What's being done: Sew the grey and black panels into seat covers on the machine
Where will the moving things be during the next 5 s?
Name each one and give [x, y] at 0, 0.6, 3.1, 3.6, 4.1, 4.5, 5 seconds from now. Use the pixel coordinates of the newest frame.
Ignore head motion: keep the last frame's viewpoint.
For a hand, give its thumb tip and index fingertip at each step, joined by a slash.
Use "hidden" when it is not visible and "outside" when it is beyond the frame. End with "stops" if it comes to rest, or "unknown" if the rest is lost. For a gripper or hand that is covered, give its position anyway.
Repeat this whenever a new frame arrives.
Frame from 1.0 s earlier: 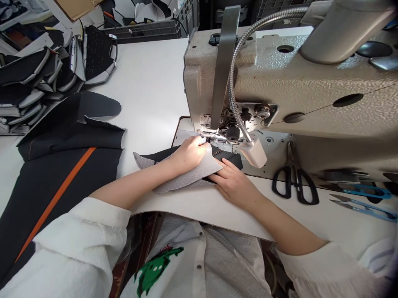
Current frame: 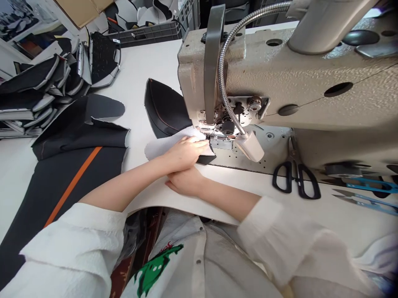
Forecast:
grey and black curved panel: [176, 132] [177, 133] [154, 143] stops
long white striped tape: [381, 258] [381, 258] hidden outside outside [235, 290] [208, 202]
left hand: [195, 152]/[208, 149] [204, 155]/[208, 156] [183, 172]/[192, 165] outside [190, 233]/[190, 226] [206, 175]/[203, 176] [168, 167]/[177, 151]
right hand: [167, 182]/[165, 173] [214, 169]/[210, 159] [241, 243]/[233, 230] [331, 290]/outside outside outside [198, 166]/[193, 159]

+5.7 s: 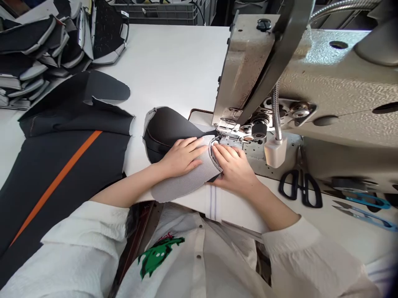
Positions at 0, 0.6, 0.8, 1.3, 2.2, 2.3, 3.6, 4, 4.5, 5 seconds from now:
grey and black curved panel: [177, 153] [175, 149] [176, 150] [181, 141] [188, 136] [188, 135] [196, 106] [194, 108] [195, 109] [184, 122]
long white striped tape: [213, 199] [216, 198] [216, 199] [220, 198] [227, 204] [229, 205] [218, 203] [218, 200] [219, 207] [218, 211]
left hand: [201, 161]/[206, 148] [202, 157]/[206, 148] [203, 157]/[208, 147] [206, 147]/[210, 140] [212, 168]/[217, 151] [207, 165]/[216, 153] [205, 135]/[214, 140] [205, 136]/[215, 141] [211, 142]/[215, 136] [198, 152]/[212, 144]
right hand: [204, 179]/[211, 148] [214, 172]/[220, 160] [207, 179]/[209, 152] [222, 161]/[213, 151] [223, 164]/[224, 146] [223, 165]/[221, 148] [219, 153]/[217, 143] [220, 153]/[218, 145] [217, 162]/[214, 148] [231, 163]/[218, 155]

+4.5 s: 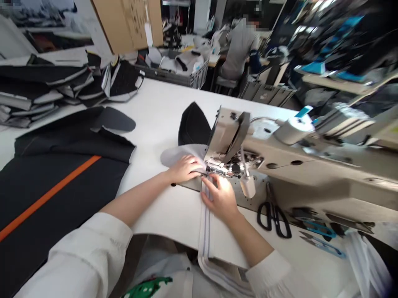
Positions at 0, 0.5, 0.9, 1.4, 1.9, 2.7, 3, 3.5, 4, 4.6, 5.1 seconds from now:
grey and black curved panel: [188, 145] [179, 154] [168, 174] [171, 168] [167, 166] [168, 165] [169, 165] [175, 168] [168, 182] [160, 199] [167, 199]
large black panel with orange stripe: [59, 182] [59, 182] [59, 182] [59, 182] [59, 182] [59, 182] [59, 182] [59, 182] [86, 201] [116, 221] [125, 223]
long white striped tape: [206, 236] [206, 248] [221, 269] [223, 255] [210, 236] [209, 232] [208, 235] [226, 252] hidden hidden hidden
black-handled scissors: [272, 212] [272, 212] [272, 212] [265, 216] [236, 222] [220, 209] [232, 210] [263, 210] stops
left hand: [200, 172]/[203, 168] [188, 181]/[200, 175] [193, 209]/[188, 198] [196, 206]/[193, 198] [196, 188]/[197, 189] [197, 189]/[200, 190] [196, 183]/[198, 184] [178, 204]/[188, 181] unknown
right hand: [204, 191]/[202, 178] [215, 193]/[205, 184] [218, 214]/[211, 196] [261, 219]/[266, 202] [237, 226]/[230, 207] [217, 209]/[207, 196] [232, 209]/[224, 198] [222, 218]/[213, 210] [192, 202]/[183, 198] [185, 209]/[184, 192] [184, 207]/[189, 187]

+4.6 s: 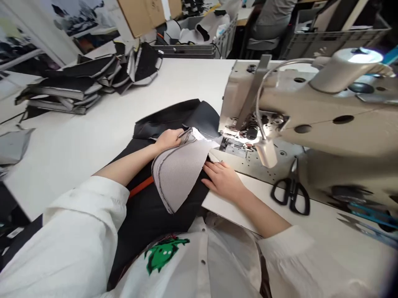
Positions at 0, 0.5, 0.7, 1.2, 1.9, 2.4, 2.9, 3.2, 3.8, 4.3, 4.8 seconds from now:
grey and black curved panel: [180, 170] [187, 169] [191, 172] [192, 174] [199, 170] [200, 170] [201, 169] [201, 168] [200, 169] [205, 160] [206, 154]
large black panel with orange stripe: [144, 178] [153, 179] [155, 179] [157, 171] [162, 162] [163, 162] [163, 162] [162, 162] [159, 164] [167, 165] [163, 183]
left hand: [177, 136]/[181, 137] [180, 137]/[184, 135] [202, 141]/[209, 127] [207, 155]/[222, 154] [216, 151]/[218, 152] [218, 151]/[220, 152] [219, 150]/[222, 150] [220, 150]/[223, 150] [220, 151]/[222, 151] [228, 174]/[221, 167] [217, 163]/[223, 151]
right hand: [202, 178]/[202, 165] [201, 177]/[207, 161] [203, 176]/[207, 170] [217, 185]/[216, 168] [215, 178]/[211, 174] [217, 178]/[213, 176] [218, 177]/[214, 173] [217, 180]/[214, 173] [213, 187]/[212, 183] [213, 192]/[212, 190] [213, 189]/[207, 181]

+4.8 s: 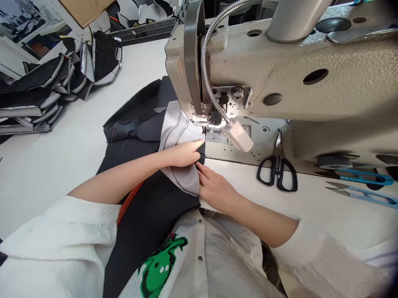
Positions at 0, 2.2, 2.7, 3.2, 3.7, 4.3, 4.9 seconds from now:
grey and black curved panel: [182, 147] hidden [178, 137] [178, 137] [178, 136] [181, 128] [181, 126]
large black panel with orange stripe: [138, 190] hidden [127, 159] [132, 157] [134, 157] [137, 148] [134, 151]
short white strip with black mark: hidden outside [182, 173] [195, 155] [198, 158] [202, 146] [201, 141]
right hand: [197, 183]/[190, 176] outside [208, 161]/[209, 166] [194, 172]/[194, 171] [206, 173]/[201, 172] [204, 165]/[203, 163] [197, 164]/[197, 157]

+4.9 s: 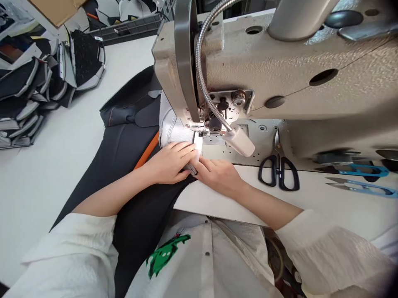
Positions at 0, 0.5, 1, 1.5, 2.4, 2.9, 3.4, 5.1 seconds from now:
grey and black curved panel: [175, 132] [176, 131] [174, 113] [171, 106] [171, 100] [171, 98] [170, 97] [107, 143]
large black panel with orange stripe: [127, 164] [125, 174] [121, 150] [116, 160] [116, 153] [116, 154] [115, 154] [103, 194]
left hand: [190, 168]/[197, 154] [192, 169]/[197, 158] [195, 147]/[197, 144] [185, 142]/[192, 142] [193, 138]/[195, 138] [192, 135]/[195, 137] [194, 132]/[192, 135] [73, 202]/[73, 180]
right hand: [196, 171]/[195, 163] [200, 175]/[202, 177] [200, 174]/[198, 174] [193, 172]/[186, 163] [206, 149]/[203, 139] stops

